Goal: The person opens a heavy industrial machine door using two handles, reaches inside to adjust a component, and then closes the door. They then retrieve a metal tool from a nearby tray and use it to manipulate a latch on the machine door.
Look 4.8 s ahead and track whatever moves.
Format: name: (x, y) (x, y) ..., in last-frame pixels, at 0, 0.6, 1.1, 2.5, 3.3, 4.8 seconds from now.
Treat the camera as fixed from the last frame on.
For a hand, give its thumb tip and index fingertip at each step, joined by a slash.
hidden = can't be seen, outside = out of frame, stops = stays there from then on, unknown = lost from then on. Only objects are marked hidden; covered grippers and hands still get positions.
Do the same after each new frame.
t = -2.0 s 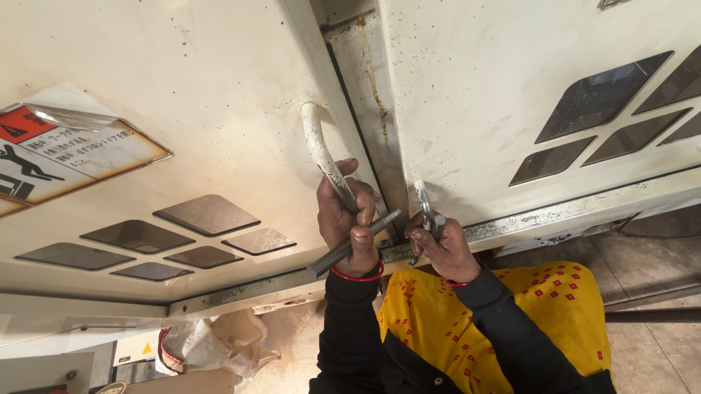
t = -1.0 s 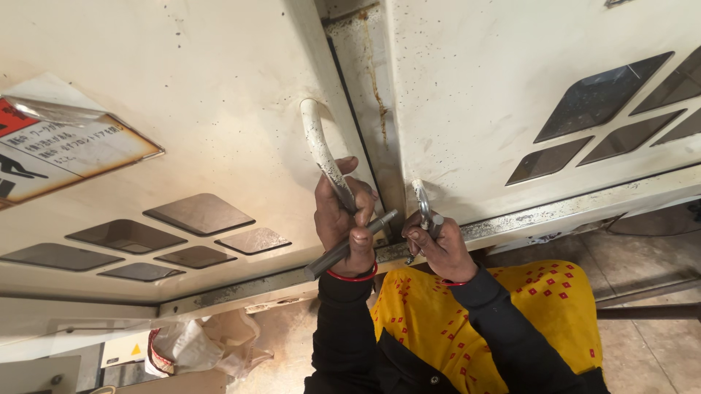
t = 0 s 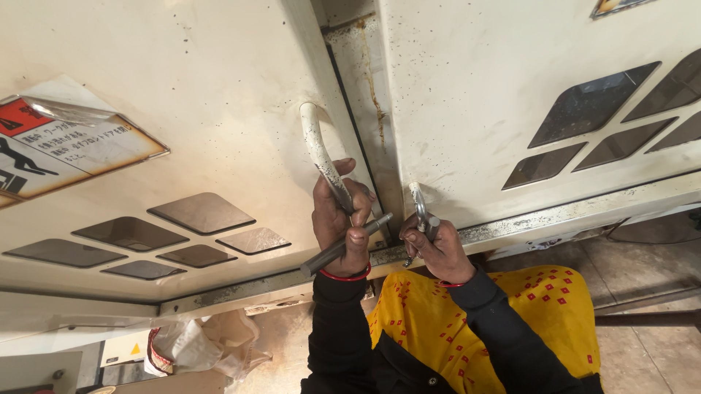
cream sliding machine door with chrome handle: (521, 107) (523, 108) (518, 108) (518, 109) (519, 110) (523, 125)
left hand: (354, 228)/(346, 161) (353, 230)/(346, 163) (339, 227)/(329, 166) (344, 226)/(330, 161) (346, 225)/(330, 161) (357, 237)/(329, 162)

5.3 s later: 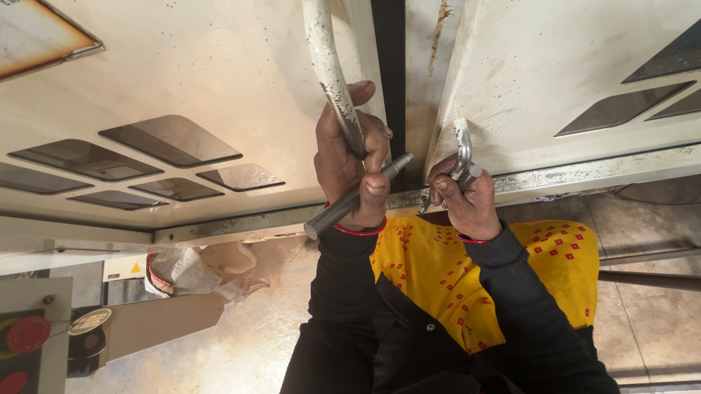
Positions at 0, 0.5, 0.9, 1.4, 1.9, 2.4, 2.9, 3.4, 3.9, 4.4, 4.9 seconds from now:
cream sliding machine door with chrome handle: (590, 55) (586, 54) (577, 56) (572, 55) (569, 54) (568, 50) (572, 43) (572, 38) (579, 37) stops
dark steel rod with stepped tip: (358, 196) (355, 229) (429, 256) (426, 249) (423, 262) (397, 251) (438, 280) (345, 251) (339, 175) (346, 179) (348, 177)
steel rod with flat shiny end: (468, 178) (462, 178) (454, 177) (447, 177) (445, 174) (445, 172) (447, 167) (446, 164) (452, 167) stops
left hand: (378, 183)/(347, 84) (383, 184)/(348, 136) (432, 245)/(455, 200) (423, 239)/(454, 210) (422, 257)/(463, 239) (418, 244)/(437, 217) (450, 272)/(470, 239) (374, 224)/(386, 196) (326, 165)/(295, 68) (335, 170)/(311, 76) (352, 158)/(323, 72)
right hand: (438, 180)/(433, 181) (432, 179)/(428, 183) (424, 177)/(422, 179) (417, 176)/(417, 180) (417, 176)/(415, 180) (418, 173)/(415, 176) (417, 167)/(416, 171) (420, 167)/(416, 170) (425, 169)/(421, 172) stops

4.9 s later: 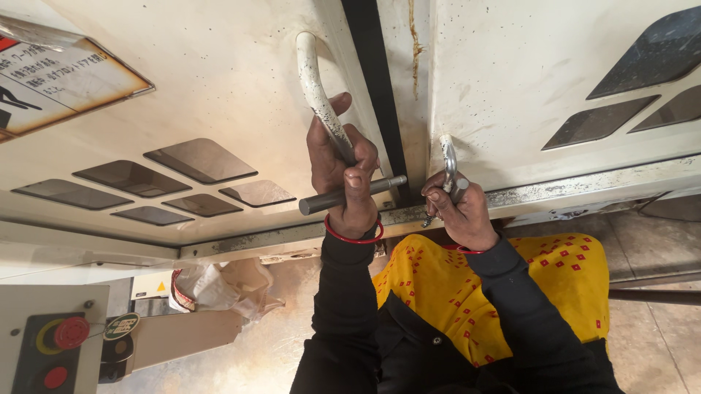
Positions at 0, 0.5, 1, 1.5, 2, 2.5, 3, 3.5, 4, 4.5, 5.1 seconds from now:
cream sliding machine door with warning label and white handle: (208, 82) (204, 82) (202, 83) (202, 81) (206, 82) (205, 84) (206, 89) (206, 90) (208, 86) (210, 84) (133, 102)
cream sliding machine door with chrome handle: (570, 67) (568, 66) (567, 66) (569, 65) (570, 66) (572, 73) (575, 78) (576, 76) (576, 72) (578, 67) (608, 48)
dark steel rod with stepped tip: (353, 194) (351, 194) (351, 194) (352, 193) (354, 194) (356, 199) (357, 204) (361, 204) (360, 202) (358, 200) (291, 195)
steel rod with flat shiny end: (459, 190) (457, 190) (457, 190) (458, 189) (458, 189) (461, 195) (466, 201) (470, 200) (467, 198) (466, 193) (515, 171)
left hand: (354, 174)/(330, 101) (353, 170)/(329, 98) (355, 170)/(330, 98) (357, 169)/(334, 97) (360, 166)/(330, 100) (363, 173)/(336, 106) (367, 184)/(341, 116) (377, 181)/(348, 115) (374, 177)/(343, 112) (376, 170)/(351, 109) (278, 163)/(269, 129)
right hand: (431, 193)/(428, 194) (429, 192)/(426, 195) (429, 193)/(426, 195) (430, 191)/(427, 193) (430, 192)/(427, 194) (433, 197)/(430, 197) (436, 201)/(434, 201) (442, 200)/(439, 199) (440, 199)/(436, 198) (443, 194)/(436, 197) (492, 169)/(485, 177)

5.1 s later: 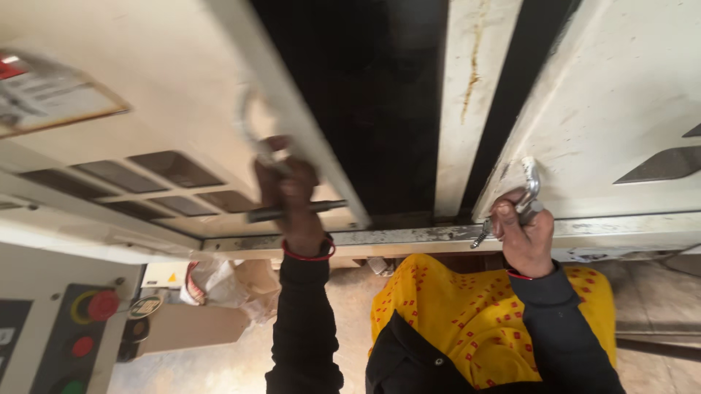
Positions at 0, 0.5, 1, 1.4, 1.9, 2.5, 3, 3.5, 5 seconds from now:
cream sliding machine door with warning label and white handle: (153, 104) (140, 128) (157, 158) (166, 178) (176, 210) (185, 173) (172, 195) (178, 183) (172, 183)
cream sliding machine door with chrome handle: (635, 98) outside (667, 138) (658, 145) (684, 168) (660, 184) (656, 156) (654, 149) (649, 146)
dark steel rod with stepped tip: (296, 210) (243, 209) (207, 215) (209, 219) (235, 220) (258, 222) (229, 213) (242, 212) (252, 209)
steel rod with flat shiny end: (528, 211) (631, 209) (614, 217) (616, 223) (690, 222) (669, 233) (645, 219) (632, 219) (625, 217)
left hand: (286, 177)/(283, 142) (217, 182)/(206, 153) (176, 187)/(167, 162) (183, 189)/(163, 171) (213, 185)/(185, 166) (237, 192)/(216, 168) (204, 183)/(169, 169) (217, 183)/(193, 163) (228, 179)/(210, 157)
right hand: (504, 206)/(496, 213) (607, 195)/(591, 205) (590, 206)/(576, 209) (587, 215)/(575, 215) (663, 213)/(648, 215) (649, 217)/(637, 221) (618, 211)/(602, 212) (606, 212)/(593, 209) (601, 210)/(588, 206)

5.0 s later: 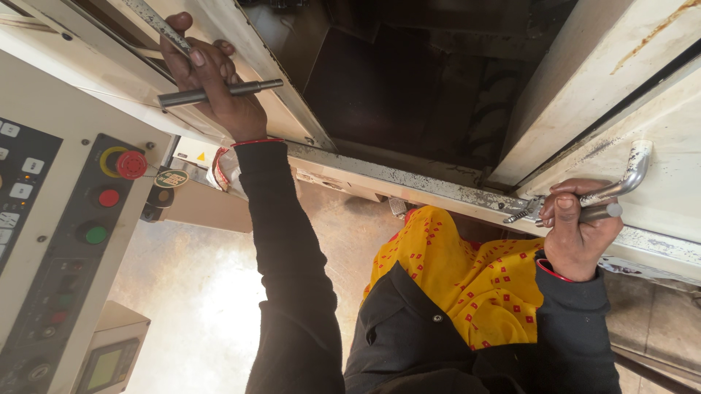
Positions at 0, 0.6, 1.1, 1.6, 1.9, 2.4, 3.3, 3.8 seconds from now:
cream sliding machine door with warning label and white handle: (137, 38) (137, 39) (146, 37) (148, 38) (148, 40) stops
left hand: (195, 51)/(185, 22) (197, 51)/(186, 23) (205, 48)/(196, 19) stops

